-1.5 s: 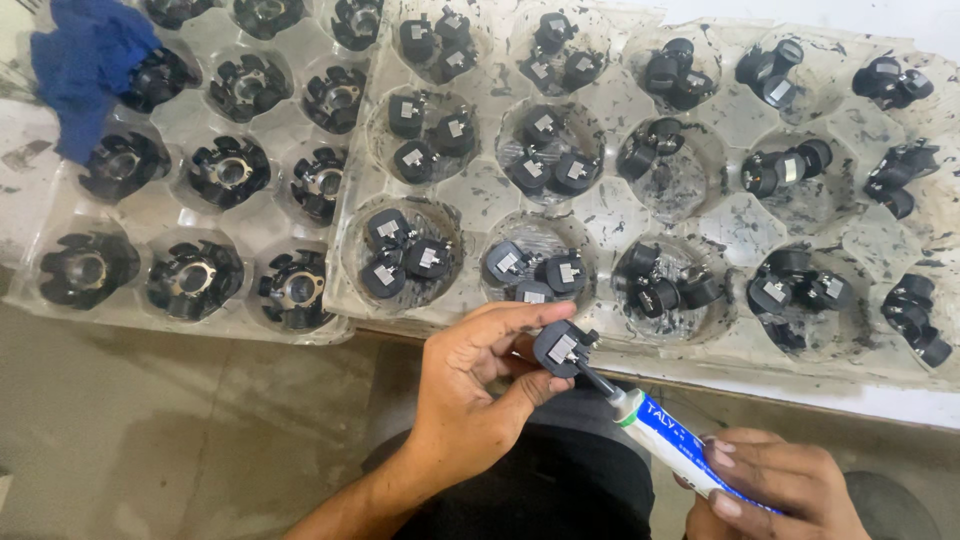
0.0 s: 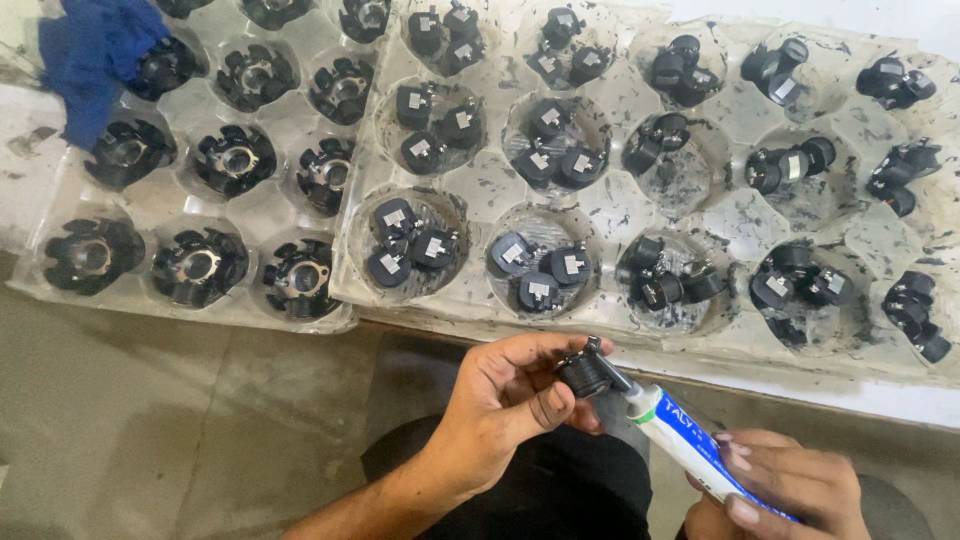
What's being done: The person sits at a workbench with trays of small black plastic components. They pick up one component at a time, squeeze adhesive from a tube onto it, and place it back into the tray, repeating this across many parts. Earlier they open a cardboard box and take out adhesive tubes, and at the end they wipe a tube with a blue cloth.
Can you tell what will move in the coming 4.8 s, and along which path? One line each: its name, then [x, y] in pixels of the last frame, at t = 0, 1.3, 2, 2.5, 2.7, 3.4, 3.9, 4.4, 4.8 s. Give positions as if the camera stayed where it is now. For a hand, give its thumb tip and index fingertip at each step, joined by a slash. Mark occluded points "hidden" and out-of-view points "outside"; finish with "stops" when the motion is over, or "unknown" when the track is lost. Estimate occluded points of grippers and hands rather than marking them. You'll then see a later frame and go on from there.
blue and white adhesive tube: [684, 440] [869, 447] [863, 441] [789, 441] [741, 450] [680, 438] [667, 435] [670, 439] [669, 444]
small black labelled component: [585, 372] [701, 193] [681, 189] stops
small black labelled component: [642, 152] hidden hidden [621, 320] [602, 341] [569, 341] stops
left hand: [566, 391]/[587, 344] [687, 206]/[726, 170] [720, 130]/[732, 121] [665, 365]/[622, 277] [633, 371]/[600, 289] [572, 368]/[572, 304] [563, 369]/[570, 308] [566, 373]/[566, 305] [571, 380]/[570, 310]
right hand: [738, 500]/[736, 497] [888, 454]/[944, 502] [869, 460]/[920, 495] [778, 481]/[833, 465] [727, 501]/[810, 475] [711, 494]/[736, 471] [703, 498]/[710, 477] [690, 493]/[713, 480] [692, 503]/[709, 490]

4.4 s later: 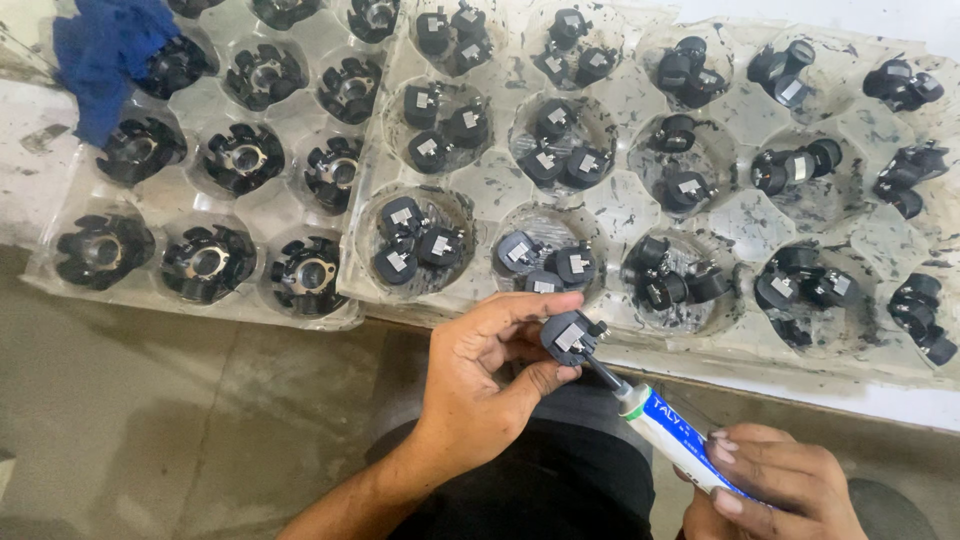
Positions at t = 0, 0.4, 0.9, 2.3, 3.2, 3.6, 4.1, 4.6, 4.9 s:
blue and white adhesive tube: [675, 436] [674, 442] [688, 439] [850, 486] [814, 425] [794, 434] [796, 448] [725, 431] [694, 431]
small black labelled component: [569, 337] [571, 339] [589, 372] [669, 151] [654, 171] stops
small black labelled component: [675, 133] [675, 133] [675, 133] [675, 133] [675, 133] [684, 128] [701, 99] [559, 344] [561, 342]
left hand: [572, 369]/[573, 301] [577, 377]/[577, 307] [574, 395]/[585, 339] [694, 182]/[687, 138] [672, 105]/[734, 126] [672, 120]/[726, 122] [748, 128]/[731, 59] [586, 375]/[595, 301] [570, 364]/[564, 305]
right hand: [695, 491]/[718, 478] [697, 501]/[714, 488] [712, 496]/[750, 488] [847, 496]/outside [812, 433]/[859, 471] [789, 440]/[844, 470] [791, 462]/[846, 490] [727, 451]/[791, 459] [726, 486]/[761, 457]

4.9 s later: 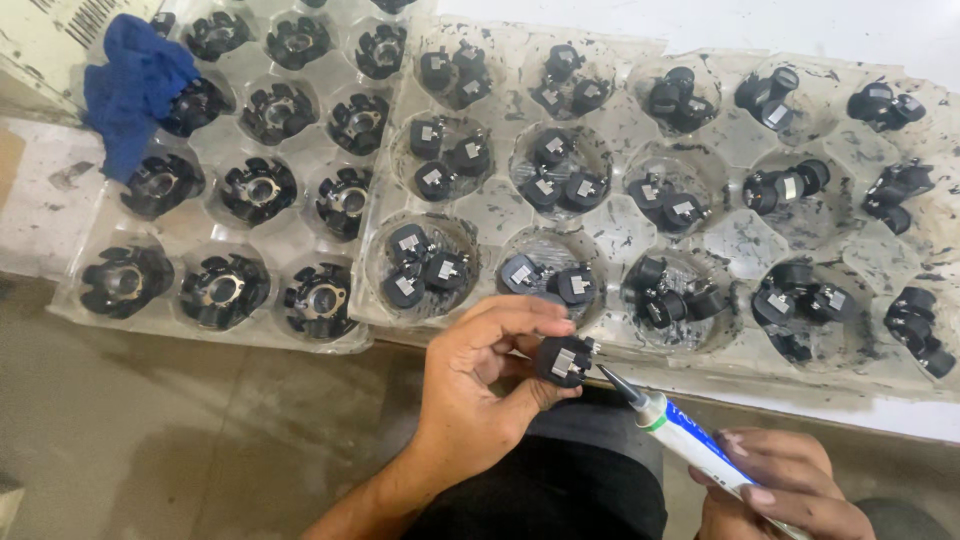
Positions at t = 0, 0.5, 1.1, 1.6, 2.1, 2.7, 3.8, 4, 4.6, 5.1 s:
blue and white adhesive tube: [696, 447] [670, 446] [677, 451] [699, 462] [691, 454] [711, 451] [853, 465] [855, 475] [898, 471] [757, 468]
small black labelled component: [564, 361] [565, 359] [565, 356] [576, 369] [587, 386] [586, 380] [661, 186] [670, 160] stops
small black labelled component: [761, 193] [761, 193] [761, 193] [761, 193] [761, 193] [761, 193] [761, 193] [760, 215] [756, 315] [645, 363]
left hand: [571, 383]/[564, 327] [561, 381]/[567, 321] [559, 379]/[563, 318] [575, 395]/[574, 334] [566, 400]/[581, 352] [575, 391]/[587, 342] [804, 180]/[818, 154] [798, 193]/[813, 176] [782, 335]/[793, 286] [659, 375]/[678, 325]
right hand: [730, 501]/[762, 471] [698, 510]/[718, 481] [717, 503]/[721, 487] [762, 498]/[765, 480] [729, 506]/[735, 494] [764, 524]/[777, 498] [846, 469]/[920, 505] [857, 482]/[929, 511] [879, 483]/[934, 511] [763, 520]/[814, 499]

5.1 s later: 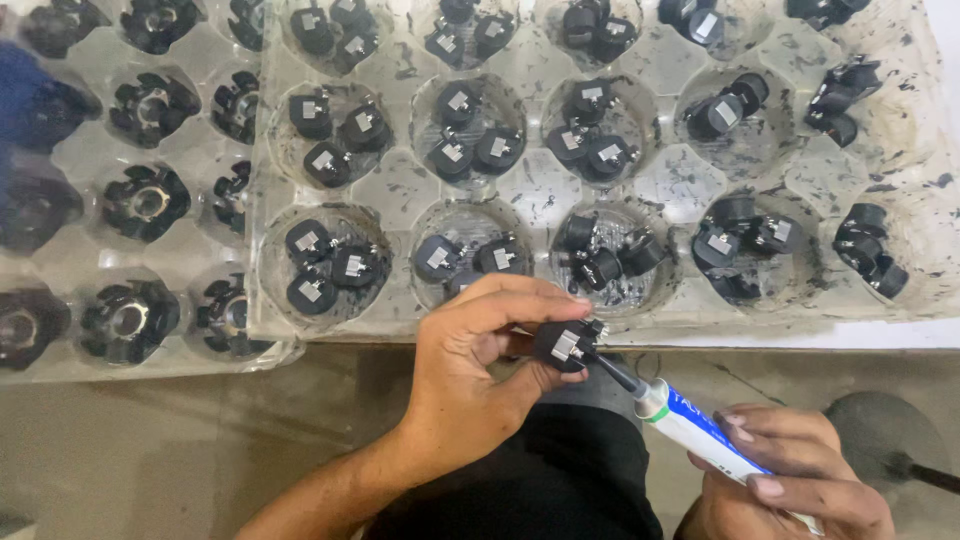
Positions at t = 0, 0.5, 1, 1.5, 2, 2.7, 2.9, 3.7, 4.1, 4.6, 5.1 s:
blue and white adhesive tube: [699, 435] [671, 438] [674, 440] [694, 449] [681, 446] [716, 447] [799, 455] [811, 442] [835, 438] [825, 438] [680, 450]
small black labelled component: [566, 345] [552, 347] [548, 348] [555, 369] [564, 382] [554, 371] [577, 268] [752, 157] stops
small black labelled component: [722, 112] [722, 112] [722, 112] [722, 112] [722, 112] [722, 112] [722, 112] hidden hidden [628, 304] [539, 349]
left hand: [567, 366]/[576, 309] [534, 369]/[542, 311] [533, 377]/[534, 313] [545, 409]/[544, 334] [544, 418]/[551, 355] [546, 402]/[546, 327] [562, 310]/[561, 233] [737, 152]/[789, 130] [747, 108]/[771, 88] [669, 338]/[639, 271] [529, 383]/[526, 321]
right hand: [708, 489]/[756, 463] [713, 487]/[720, 467] [729, 485]/[727, 475] [731, 492]/[758, 477] [725, 486]/[736, 476] [728, 478]/[774, 469] [813, 458]/[842, 456] [798, 470]/[878, 476] [830, 445]/[906, 472] [806, 454]/[878, 472] [695, 484]/[762, 478]

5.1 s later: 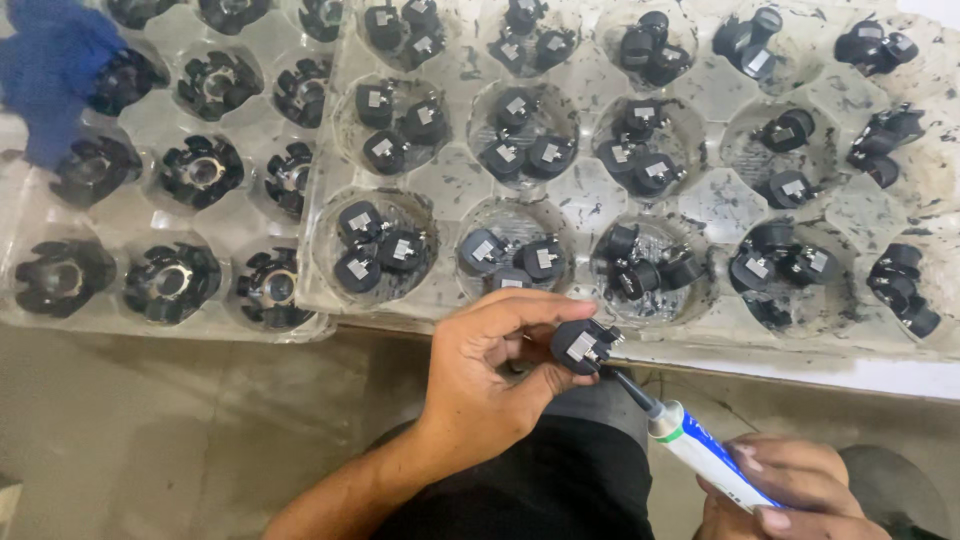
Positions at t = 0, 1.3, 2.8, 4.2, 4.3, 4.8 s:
blue and white adhesive tube: [708, 459] [685, 463] [812, 493] [820, 465] [809, 467] [865, 462]
small black labelled component: [581, 345] [571, 360] [664, 298] hidden hidden [742, 157]
small black labelled component: [787, 131] [787, 131] [787, 131] hidden hidden [777, 225]
left hand: [578, 370]/[587, 308] [576, 397]/[580, 329] [655, 343]/[672, 274] [848, 123]/[851, 91] [849, 120]/[856, 93] [765, 276]/[770, 222]
right hand: [720, 494]/[791, 492] [720, 529]/[739, 509] [809, 495]/[880, 518] [798, 473]/[879, 506] [793, 476]/[869, 507] [841, 468]/[906, 503]

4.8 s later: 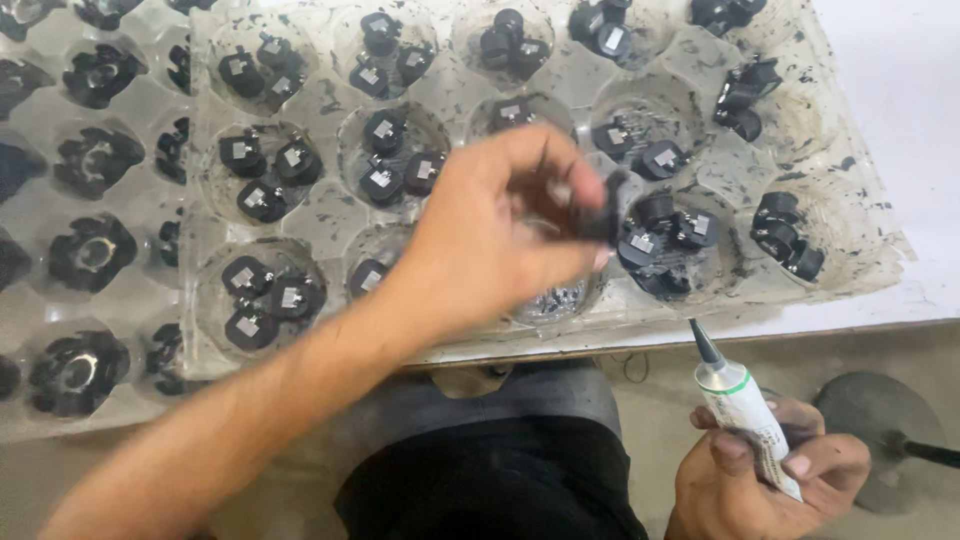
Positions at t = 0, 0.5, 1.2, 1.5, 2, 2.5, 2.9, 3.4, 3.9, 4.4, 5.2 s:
blue and white adhesive tube: [749, 422] [604, 440] [559, 444] [558, 450] [561, 461] [588, 466] [572, 464] [571, 461] [719, 466] [740, 441] [837, 460]
small black labelled component: [597, 214] [425, 379] [408, 377] [409, 383] [404, 394] [422, 413] [433, 424] [426, 417] [503, 334] [570, 221] [643, 98]
left hand: [586, 269]/[572, 218] [463, 398]/[428, 342] [423, 394]/[403, 344] [423, 408]/[405, 351] [418, 421]/[399, 360] [433, 445]/[426, 376] [430, 458]/[439, 397] [414, 439]/[436, 389] [496, 365]/[495, 303] unknown
right hand: [727, 433]/[790, 455] [633, 463]/[670, 467] [570, 470]/[600, 480] [568, 467]/[595, 491] [579, 477]/[609, 504] [615, 525]/[619, 509] [585, 493]/[623, 502] [603, 517]/[613, 503] [735, 483]/[776, 489] [737, 490]/[790, 486] [829, 450]/[848, 489]

